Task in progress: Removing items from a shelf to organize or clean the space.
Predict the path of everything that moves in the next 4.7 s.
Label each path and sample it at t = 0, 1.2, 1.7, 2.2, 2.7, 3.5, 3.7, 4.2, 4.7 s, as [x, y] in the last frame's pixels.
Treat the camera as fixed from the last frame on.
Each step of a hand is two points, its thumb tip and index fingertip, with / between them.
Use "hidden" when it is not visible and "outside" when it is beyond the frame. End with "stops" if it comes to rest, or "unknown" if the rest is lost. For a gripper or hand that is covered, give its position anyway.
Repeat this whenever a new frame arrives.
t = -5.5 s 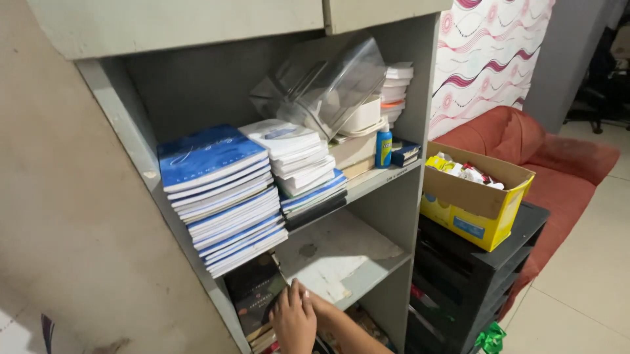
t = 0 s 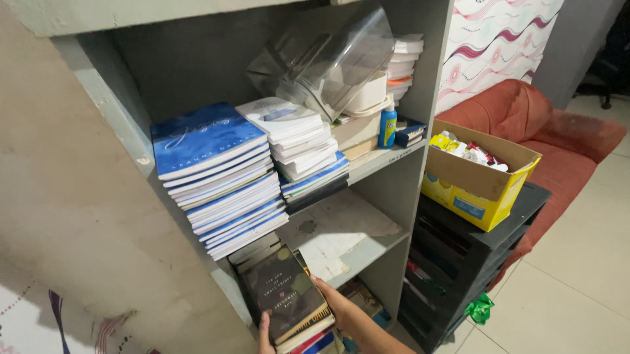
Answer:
book stack topped by dark 'The God of Small Things': [289, 300] [551, 340] outside outside outside outside outside outside outside
left hand: [262, 330]/[271, 322] [479, 333]/[473, 316] outside outside outside outside outside outside outside
right hand: [312, 277]/[299, 286] [573, 353]/[529, 335] outside outside outside outside outside outside outside

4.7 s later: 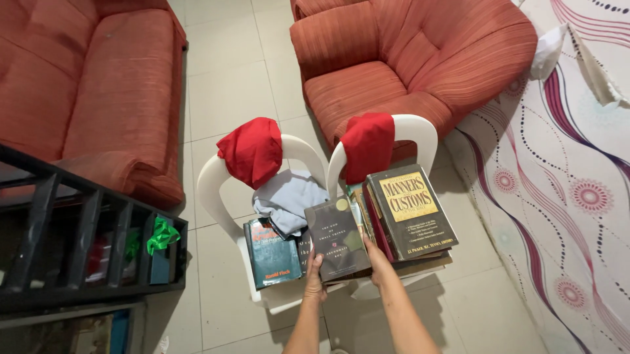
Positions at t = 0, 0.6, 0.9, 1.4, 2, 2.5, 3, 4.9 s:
book stack topped by dark 'The God of Small Things': [338, 241] [346, 237] [350, 238] [380, 257] [380, 257] hidden hidden hidden
left hand: [320, 256]/[316, 243] [331, 252]/[320, 246] [334, 249]/[319, 241] [301, 271]/[271, 259] outside outside outside outside
right hand: [365, 236]/[359, 241] [346, 266]/[354, 242] [349, 267]/[362, 242] [316, 288]/[330, 250] outside outside outside outside

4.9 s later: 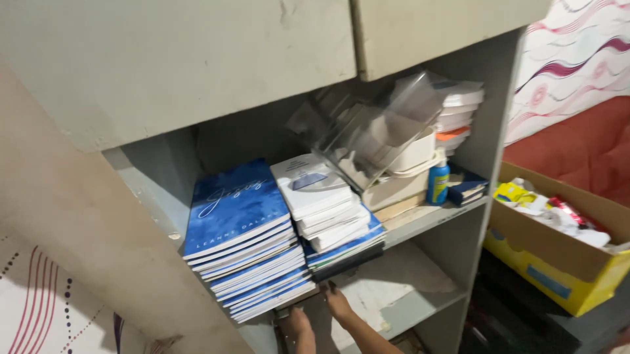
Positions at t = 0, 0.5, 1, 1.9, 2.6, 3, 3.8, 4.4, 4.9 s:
tall book stack topped by beach-cover book: [296, 303] [296, 303] [296, 303] [296, 303] [296, 303] [296, 303] [302, 287] [300, 284] [322, 316]
left hand: [286, 325]/[274, 342] [286, 326]/[279, 338] [284, 343]/[269, 347] [307, 305]/[296, 301] [306, 293]/[288, 287] [306, 299]/[283, 300] [307, 295]/[287, 295] [298, 297]/[301, 295] [316, 332]/[312, 332]
right hand: [323, 285]/[329, 281] [323, 284]/[316, 289] [310, 290]/[307, 295] [340, 313]/[344, 292] [339, 297]/[345, 275] [335, 286]/[342, 265] [322, 284]/[329, 266] [324, 280]/[329, 263] [350, 309]/[344, 293]

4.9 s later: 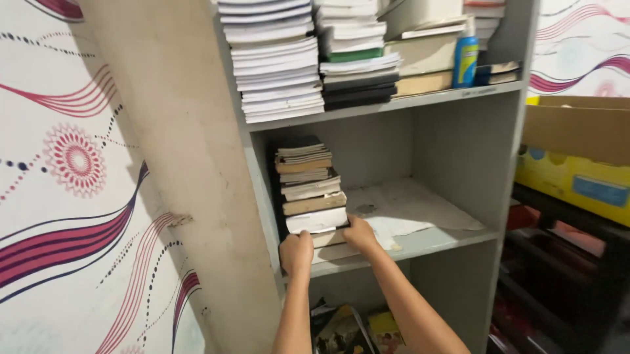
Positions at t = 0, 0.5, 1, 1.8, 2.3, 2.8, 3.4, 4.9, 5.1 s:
tall book stack topped by beach-cover book: [311, 197] [326, 207] [326, 218] [334, 233] [329, 241] [333, 228] [326, 231] [323, 252] [330, 265]
left hand: [304, 231]/[300, 239] [319, 266]/[307, 272] [325, 295]/[306, 295] [333, 315]/[303, 306] [321, 318]/[316, 302] [262, 230]/[269, 266] [275, 207]/[305, 215] [272, 239]/[288, 245] [288, 269]/[306, 273]
right hand: [347, 231]/[342, 218] [368, 263]/[365, 237] [362, 290]/[376, 258] [383, 308]/[387, 266] [411, 323]/[400, 290] [427, 186]/[424, 213] [377, 191]/[377, 220] [360, 214]/[348, 236] [366, 241]/[348, 269]

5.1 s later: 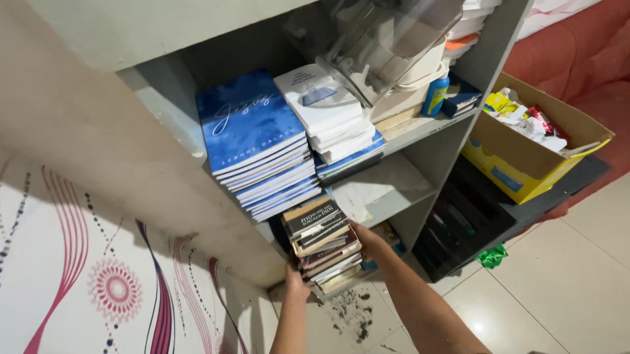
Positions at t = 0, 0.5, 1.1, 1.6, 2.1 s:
tall book stack topped by beach-cover book: [322, 239] [316, 239] [324, 238] [327, 245] [395, 270]
left hand: [294, 250]/[306, 247] [296, 242]/[310, 236] [296, 233]/[313, 226] [305, 264]/[325, 259] [368, 272]/[384, 276]
right hand: [346, 218]/[334, 235] [347, 223]/[335, 229] [350, 224]/[336, 234] [359, 232]/[340, 236] [440, 274]/[417, 273]

